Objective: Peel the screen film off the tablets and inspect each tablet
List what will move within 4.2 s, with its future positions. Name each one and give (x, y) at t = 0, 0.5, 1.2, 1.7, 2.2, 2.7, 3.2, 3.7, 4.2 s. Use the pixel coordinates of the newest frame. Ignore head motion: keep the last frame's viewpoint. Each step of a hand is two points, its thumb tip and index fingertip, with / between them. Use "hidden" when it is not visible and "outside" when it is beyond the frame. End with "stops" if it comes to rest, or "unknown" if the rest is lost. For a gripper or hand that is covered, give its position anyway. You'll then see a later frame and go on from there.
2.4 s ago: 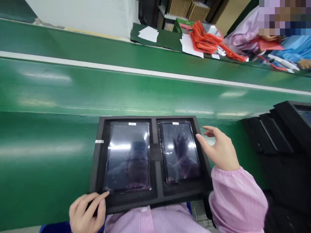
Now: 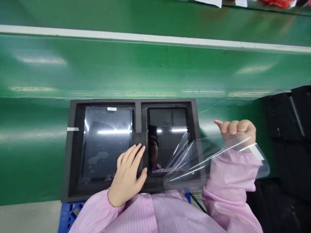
clear screen film: (214, 162) (215, 159) (202, 164) (192, 163) (190, 156) (182, 152) (169, 148) (153, 141) (178, 150)
right hand: (233, 130)/(238, 134) (239, 127)/(243, 132) (234, 134)/(238, 137) (233, 146)/(233, 149) (232, 152)/(233, 156) (214, 144)/(215, 144) (174, 113)/(169, 105) (178, 108)/(177, 103) (203, 172)/(201, 154)

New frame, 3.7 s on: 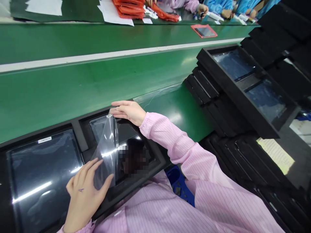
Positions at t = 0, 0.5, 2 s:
black tablet: (45, 181) (45, 181) (60, 180)
clear screen film: (106, 148) (119, 144) hidden
left hand: (109, 172)/(103, 161) (111, 169)/(98, 157) (13, 211)/(13, 195)
right hand: (115, 109)/(111, 105) (147, 152)/(142, 138) (73, 167)/(85, 161)

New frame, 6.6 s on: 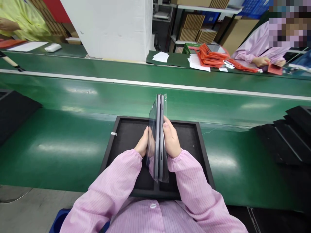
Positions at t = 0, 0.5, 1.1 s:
right hand: (164, 122)/(158, 112) (164, 123)/(158, 114) (163, 126)/(162, 118)

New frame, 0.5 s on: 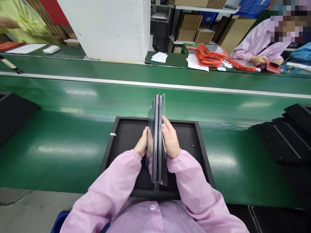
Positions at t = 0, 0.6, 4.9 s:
black tablet: (154, 138) (156, 142) (164, 159)
black tablet: (161, 138) (163, 142) (183, 161)

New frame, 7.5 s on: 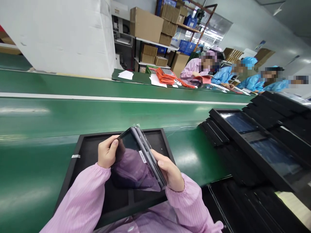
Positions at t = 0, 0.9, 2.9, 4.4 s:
black tablet: (135, 162) (131, 168) (125, 179) (110, 165)
black tablet: (151, 158) (148, 165) (139, 178) (116, 162)
left hand: (117, 140)/(122, 138) (116, 140)/(122, 141) (110, 120)/(118, 130) (89, 115)/(110, 119)
right hand: (156, 160)/(138, 152) (152, 178)/(134, 155) (132, 219)/(125, 167) (125, 188)/(117, 165)

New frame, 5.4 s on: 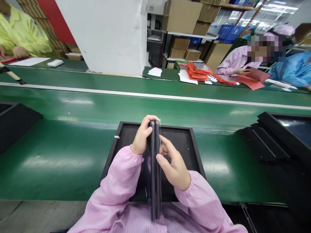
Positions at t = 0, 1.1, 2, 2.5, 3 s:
black tablet: (152, 170) (154, 173) (154, 176) (161, 188) (167, 185)
black tablet: (158, 170) (160, 174) (160, 177) (168, 190) (175, 187)
left hand: (151, 125)/(159, 121) (160, 159)/(165, 127) (163, 149)/(166, 133) (171, 164)/(173, 143) (178, 164)/(179, 140)
right hand: (157, 155)/(155, 135) (156, 153)/(158, 126) (160, 147)/(159, 130) (167, 157)/(166, 141) (182, 137)/(170, 143)

